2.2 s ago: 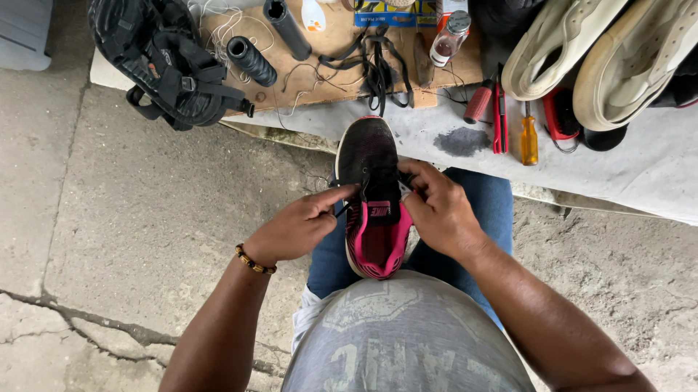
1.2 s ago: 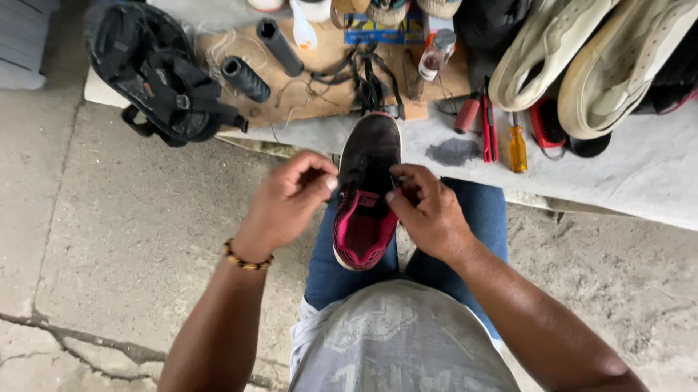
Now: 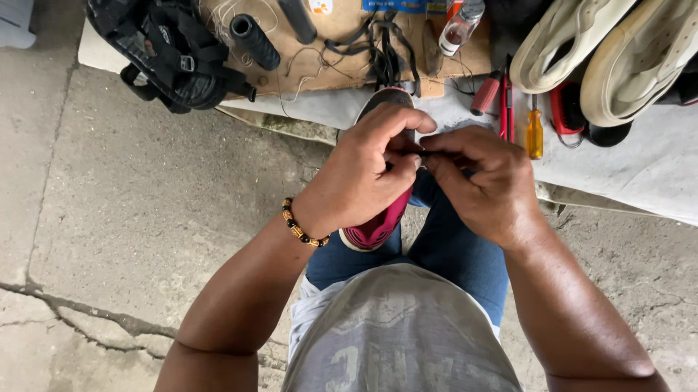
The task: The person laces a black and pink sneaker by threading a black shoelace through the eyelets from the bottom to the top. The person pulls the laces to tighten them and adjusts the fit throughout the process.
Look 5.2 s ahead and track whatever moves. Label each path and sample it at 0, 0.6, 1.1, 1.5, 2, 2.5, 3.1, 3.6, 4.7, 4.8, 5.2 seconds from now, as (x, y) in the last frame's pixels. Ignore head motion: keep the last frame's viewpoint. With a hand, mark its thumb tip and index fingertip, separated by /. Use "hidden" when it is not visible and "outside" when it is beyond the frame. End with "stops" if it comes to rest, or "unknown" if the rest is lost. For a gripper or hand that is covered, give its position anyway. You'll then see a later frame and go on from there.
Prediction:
black and pink sneaker: (384, 207) (396, 167) (400, 170) (401, 169) (397, 164) (387, 165) (384, 165) (385, 166) (397, 170) stops
black shoelace: (421, 156) (399, 162) (403, 164) (405, 163) (405, 160) (405, 159) (425, 162) (426, 162) (418, 166) (418, 166) (406, 161)
left hand: (405, 156)/(431, 131) (394, 152)/(391, 153) (392, 166)/(389, 166) (393, 167)/(390, 164) (394, 172)/(398, 148) (374, 164)/(369, 120) (371, 163)/(359, 120) (371, 169)/(356, 123) (383, 165)/(392, 142) (388, 166)/(395, 148) (388, 157)/(381, 154)
right hand: (436, 159)/(418, 145) (395, 185)/(418, 150) (419, 172)/(415, 154) (416, 174)/(411, 153) (422, 162)/(416, 157) (485, 154)/(490, 140) (488, 162)/(483, 156) (455, 167)/(451, 160) (423, 178)/(422, 160) (419, 179)/(420, 160) (415, 168)/(411, 158)

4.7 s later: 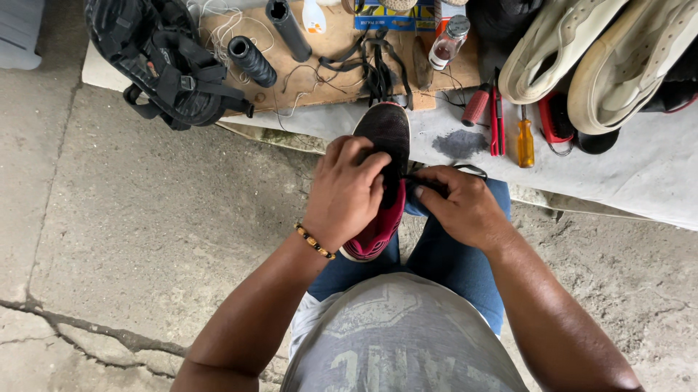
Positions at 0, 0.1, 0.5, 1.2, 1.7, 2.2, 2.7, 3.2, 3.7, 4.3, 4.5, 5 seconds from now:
black and pink sneaker: (390, 183) (391, 185) (390, 182) (391, 181) (382, 179) (374, 182) (376, 169) (376, 169) (376, 169) (363, 180) stops
black shoelace: (412, 179) (412, 179) (400, 174) (401, 175) (422, 182) (456, 181) (388, 182) (395, 175) (377, 176) (360, 170) stops
left hand: (378, 179)/(386, 157) (382, 179)/(389, 162) (383, 170)/(376, 168) (388, 178)/(382, 172) (369, 187)/(377, 149) (364, 195)/(358, 166) (380, 194)/(392, 169) (390, 187)/(387, 147) (375, 181)/(365, 166) (350, 183)/(349, 174) (349, 186)/(352, 173) (355, 191)/(355, 173)
right hand: (417, 190)/(415, 173) (413, 191)/(414, 172) (409, 181)/(405, 171) (416, 173)/(413, 169) (474, 200)/(479, 209) outside (401, 188)/(392, 179) (413, 193)/(405, 183) (387, 188)/(381, 170) (371, 183)/(374, 182) (374, 187)/(373, 185) (366, 187)/(370, 187)

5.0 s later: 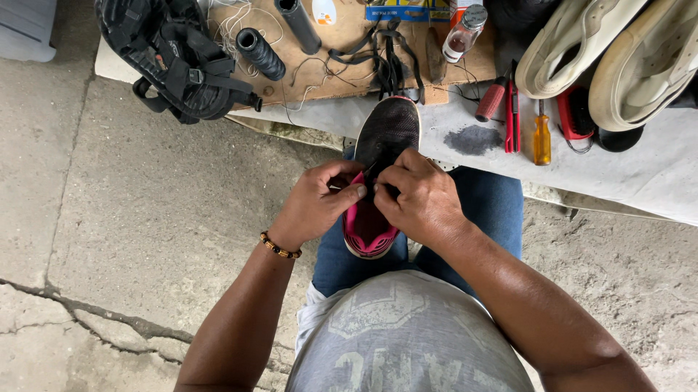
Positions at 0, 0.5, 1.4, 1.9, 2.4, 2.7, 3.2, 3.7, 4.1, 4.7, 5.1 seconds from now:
black and pink sneaker: (374, 174) (376, 176) (382, 178) (386, 179) (385, 182) (384, 182) (385, 170) (398, 174) (400, 173) (406, 176) (411, 171)
black shoelace: (374, 163) (368, 164) (341, 176) (367, 170) (374, 170) (375, 169) (357, 157) (403, 159) (406, 159) (408, 162) (407, 157)
left hand: (365, 186)/(366, 168) (353, 172)/(355, 168) (232, 147)/(226, 143) (336, 180)/(337, 175) (332, 194)/(326, 198) (357, 179)/(358, 172) (312, 156)/(325, 141) (385, 164)/(399, 148) (389, 156)/(396, 146) (399, 161)/(408, 156) (400, 178)/(395, 178)
right hand: (377, 182)/(381, 183) (379, 185)/(380, 170) (404, 197)/(418, 140) (405, 197)/(420, 143) (409, 191)/(420, 143) (397, 196)/(414, 149) (401, 188)/(420, 147) (411, 187)/(427, 146) (418, 186)/(414, 168) (424, 170)/(422, 167) (412, 181)/(412, 172)

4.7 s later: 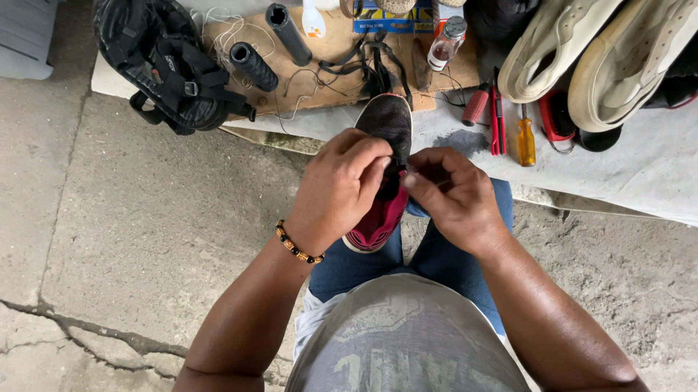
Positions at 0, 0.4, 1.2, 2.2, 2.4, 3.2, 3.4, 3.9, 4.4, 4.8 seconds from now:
black and pink sneaker: (390, 174) (397, 172) (397, 171) (389, 173) (381, 171) (381, 172) (382, 172) (379, 173) (374, 170) (368, 167)
black shoelace: (395, 163) (395, 159) (389, 151) (428, 170) (443, 166) (391, 159) (391, 158) (449, 175) (378, 157) (377, 153)
left hand: (387, 162)/(395, 157) (390, 180)/(384, 180) (392, 180)/(387, 182) (372, 177)/(383, 146) (363, 174)/(370, 145) (360, 188)/(354, 147) (368, 190)/(360, 162) (358, 186)/(354, 175) (346, 176)/(354, 171) (345, 174)/(352, 166)
right hand: (411, 170)/(409, 168) (401, 183)/(401, 175) (398, 188)/(400, 177) (481, 157)/(472, 154) (548, 147)/(549, 143) (473, 175)/(471, 174) (455, 187)/(450, 186) (657, 178)/(624, 204) (377, 192)/(366, 185) (368, 183)/(361, 172)

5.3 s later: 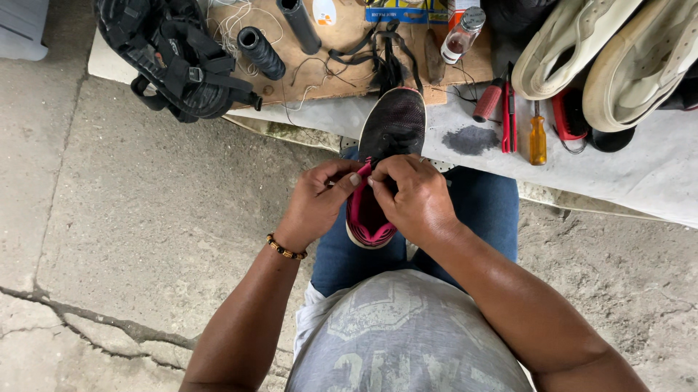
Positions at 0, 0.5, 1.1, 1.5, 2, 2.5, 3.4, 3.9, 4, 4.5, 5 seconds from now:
black and pink sneaker: (377, 161) (377, 158) (381, 159) (390, 165) (387, 166) (385, 165) (394, 186) (401, 180) (407, 164) (407, 162) (395, 143)
black shoelace: (390, 147) (390, 146) (381, 148) (360, 167) (378, 157) (378, 154) (390, 115) (395, 120) (406, 153) (407, 154) (415, 171)
left hand: (357, 169)/(364, 161) (357, 169)/(364, 161) (346, 169)/(355, 166) (299, 147)/(309, 148) (325, 164)/(327, 163) (334, 162)/(339, 157) (397, 179)/(424, 137) (403, 167)/(426, 128) (405, 168)/(429, 132) (398, 159)/(419, 125) (410, 184)/(439, 153)
right hand: (375, 176)/(377, 175) (373, 177)/(376, 179) (360, 189)/(367, 175) (403, 193)/(419, 144) (395, 188)/(421, 150) (406, 184)/(409, 157) (402, 212)/(398, 163) (399, 202)/(399, 156) (395, 201)/(385, 183) (392, 193)/(380, 191) (421, 182)/(428, 170)

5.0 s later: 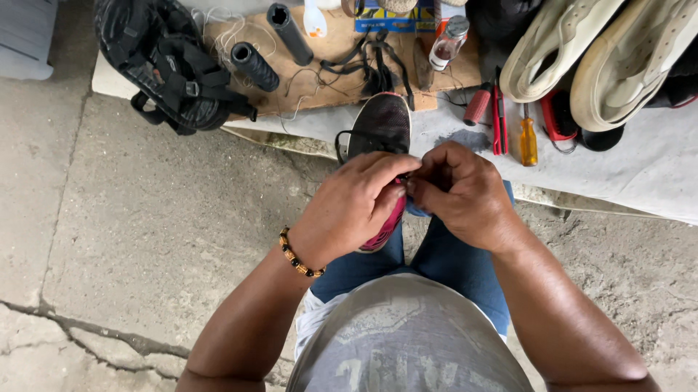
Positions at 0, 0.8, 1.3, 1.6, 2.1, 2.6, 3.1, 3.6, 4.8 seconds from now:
black and pink sneaker: (380, 148) (390, 168) (390, 162) (388, 164) (379, 170) stops
black shoelace: (401, 174) (383, 149) (383, 147) (388, 157) (448, 174) (383, 158) (379, 163) (386, 166) (392, 138)
left hand: (396, 187)/(422, 156) (385, 189)/(379, 186) (392, 188)/(385, 189) (390, 190)/(388, 176) (358, 187)/(366, 144) (360, 201)/(350, 172) (325, 181)/(329, 180) (339, 191)/(369, 185) (378, 160)/(385, 154)
right hand: (409, 185)/(415, 173) (401, 190)/(403, 179) (401, 192)/(401, 177) (414, 184)/(411, 179) (594, 132)/(595, 141) (419, 195)/(412, 159) (424, 186)/(422, 187) (490, 201)/(487, 206) (382, 104)/(368, 110)

